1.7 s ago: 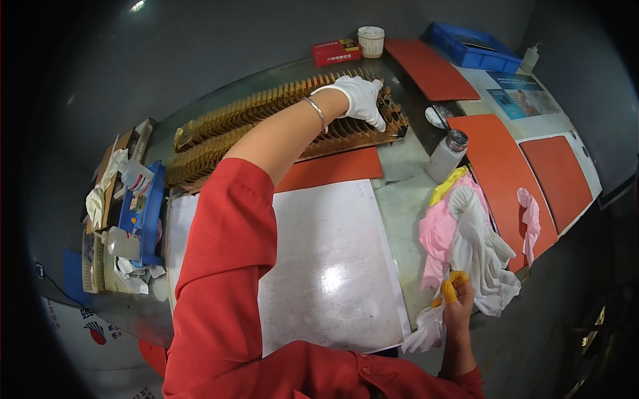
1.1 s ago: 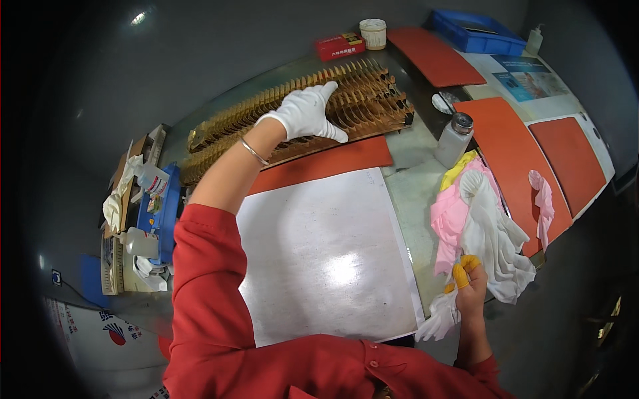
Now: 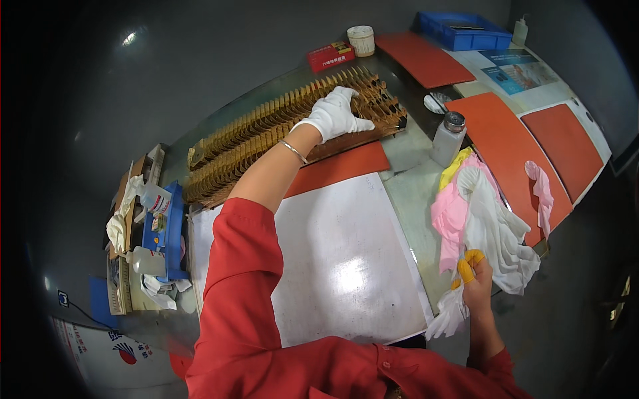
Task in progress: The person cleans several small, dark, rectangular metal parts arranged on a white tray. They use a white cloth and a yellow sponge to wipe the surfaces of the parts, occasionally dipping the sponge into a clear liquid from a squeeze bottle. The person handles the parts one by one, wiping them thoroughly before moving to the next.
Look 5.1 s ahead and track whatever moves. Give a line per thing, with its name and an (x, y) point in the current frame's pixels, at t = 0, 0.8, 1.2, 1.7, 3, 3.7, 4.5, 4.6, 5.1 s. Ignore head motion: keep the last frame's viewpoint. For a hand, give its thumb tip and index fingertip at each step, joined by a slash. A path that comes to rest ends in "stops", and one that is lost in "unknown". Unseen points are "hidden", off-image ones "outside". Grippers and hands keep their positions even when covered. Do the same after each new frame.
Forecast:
white glove-shaped wiping cloth: (449, 313) (453, 306) (458, 305) (472, 295) (501, 278) (484, 288) (475, 293) (472, 295) (469, 299)
round gray pad: (463, 254) (463, 259) (466, 257) (479, 246) (502, 232) (489, 238) (481, 242) (480, 244) (476, 248)
left hand: (371, 125)/(354, 92) (348, 283)/(348, 244) (310, 292)/(315, 243) (274, 313)/(271, 257) (215, 288)/(232, 272) (248, 274)/(261, 255) (288, 265)/(291, 237) (296, 263)/(296, 236) (329, 249)/(325, 228)
right hand: (461, 263)/(462, 259) (467, 250)/(465, 246) (471, 247)/(469, 243) (484, 240)/(481, 235) (508, 229)/(507, 220) (495, 236)/(491, 229) (489, 238)/(486, 229) (486, 240)/(483, 232) (482, 242)/(479, 237)

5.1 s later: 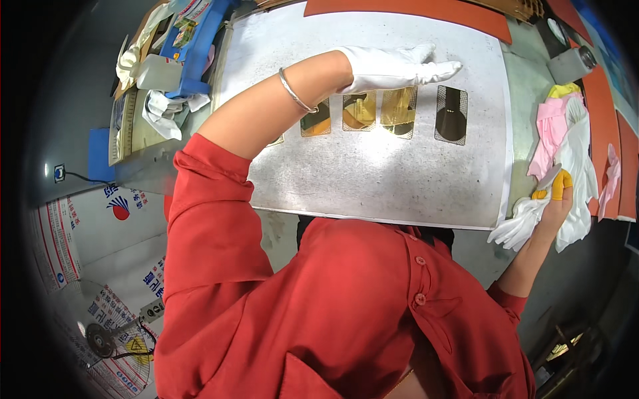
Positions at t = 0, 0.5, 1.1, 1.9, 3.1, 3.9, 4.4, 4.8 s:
white glove-shaped wiping cloth: (519, 224) (515, 223) (517, 226) (272, 143) (183, 39) (472, 202) (558, 212) (557, 219)
round gray pad: (548, 179) (545, 178) (548, 188) (231, 116) (151, 21) (445, 105) hidden hidden
left hand: (455, 75)/(429, 59) (505, 92)/(468, 62) (521, 141)/(507, 82) (263, 140)/(234, 97) (182, 64)/(168, 65) (307, 30)/outside (573, 140)/(577, 134) (571, 132)/(576, 126)
right hand: (557, 176)/(554, 170) (553, 174)/(552, 169) (553, 188)/(550, 179) (226, 113)/(226, 97) (149, 12)/(145, 15) (467, 77)/(446, 65) (554, 148)/(561, 152) (551, 175)/(555, 174)

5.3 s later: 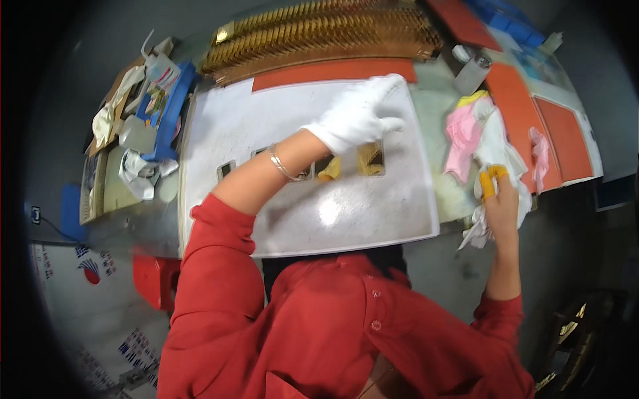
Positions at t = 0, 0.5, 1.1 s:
white glove-shaped wiping cloth: (478, 227) (417, 184) (406, 184)
left hand: (405, 127)/(406, 84) (362, 178)/(350, 130) (367, 172)/(356, 126)
right hand: (484, 176)/(489, 172) (379, 136)/(387, 131) (375, 134)/(384, 131)

